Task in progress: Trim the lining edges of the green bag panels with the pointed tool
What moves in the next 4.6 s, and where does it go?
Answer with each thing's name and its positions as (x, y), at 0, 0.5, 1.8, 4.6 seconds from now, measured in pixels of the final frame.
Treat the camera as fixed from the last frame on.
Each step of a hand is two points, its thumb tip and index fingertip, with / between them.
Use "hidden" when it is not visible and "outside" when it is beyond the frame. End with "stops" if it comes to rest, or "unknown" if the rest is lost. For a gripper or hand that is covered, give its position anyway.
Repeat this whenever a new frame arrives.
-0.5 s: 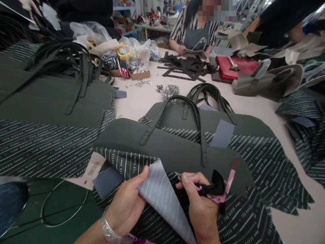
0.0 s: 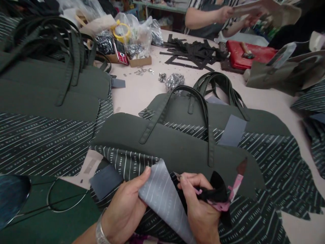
green bag panel with striped lining: (178, 175) (178, 175) (176, 175) (43, 117)

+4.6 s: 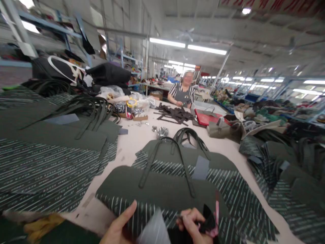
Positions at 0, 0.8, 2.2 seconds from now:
pink-wrapped pointed tool with black cloth: hidden (200, 221) (195, 229)
green bag panel with striped lining: hidden (166, 204) (162, 199)

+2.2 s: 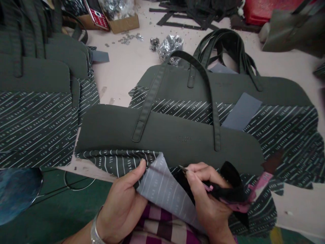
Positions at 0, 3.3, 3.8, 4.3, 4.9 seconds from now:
pink-wrapped pointed tool with black cloth: (229, 195) hidden outside (222, 181) (221, 184)
green bag panel with striped lining: (175, 166) (12, 86) stops
green bag panel with striped lining: (229, 112) (229, 117) (163, 165) (167, 162) (172, 158)
left hand: (147, 161)/(158, 160) (146, 81)/(155, 63) (75, 155)/(84, 142) unknown

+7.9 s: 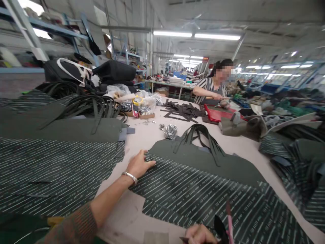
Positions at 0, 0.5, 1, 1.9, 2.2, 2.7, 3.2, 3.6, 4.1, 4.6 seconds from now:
pink-wrapped pointed tool with black cloth: hidden hidden outside (207, 242) (208, 243) (208, 242) (208, 243) (204, 239) (199, 238) (196, 243)
green bag panel with striped lining: (201, 186) (183, 203) (155, 229) (168, 229) (164, 231) (167, 227) (167, 223) (168, 224) (166, 221) (164, 219)

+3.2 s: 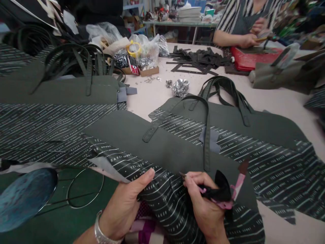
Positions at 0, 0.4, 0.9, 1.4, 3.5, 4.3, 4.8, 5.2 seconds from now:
pink-wrapped pointed tool with black cloth: (220, 197) (216, 193) (210, 193) (206, 196) hidden hidden hidden hidden
green bag panel with striped lining: (175, 176) (177, 176) (174, 174) (172, 174) (58, 111) stops
green bag panel with striped lining: (236, 142) (236, 142) (236, 142) (236, 142) (236, 142) (222, 145) (211, 151) (166, 175)
left hand: (155, 170)/(155, 167) (158, 164)/(162, 169) (161, 165)/(164, 172) (161, 167)/(164, 173) (12, 112)/(14, 111) (164, 114)/(162, 116) (145, 131)/(150, 132) (98, 157)/(97, 150)
right hand: (189, 177)/(188, 189) (184, 176)/(183, 188) (180, 175)/(179, 188) (176, 176)/(176, 188) unknown

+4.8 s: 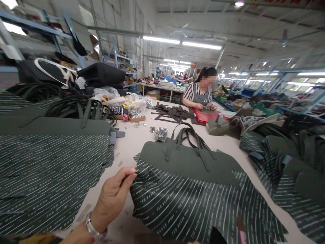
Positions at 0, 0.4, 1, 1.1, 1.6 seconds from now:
green bag panel with striped lining: (185, 190) (144, 223) (162, 218) (164, 217) (165, 217)
left hand: (135, 175)/(138, 175) (80, 209)/(80, 200) (141, 211)/(142, 209) (144, 209)/(147, 210) (144, 210)/(150, 212)

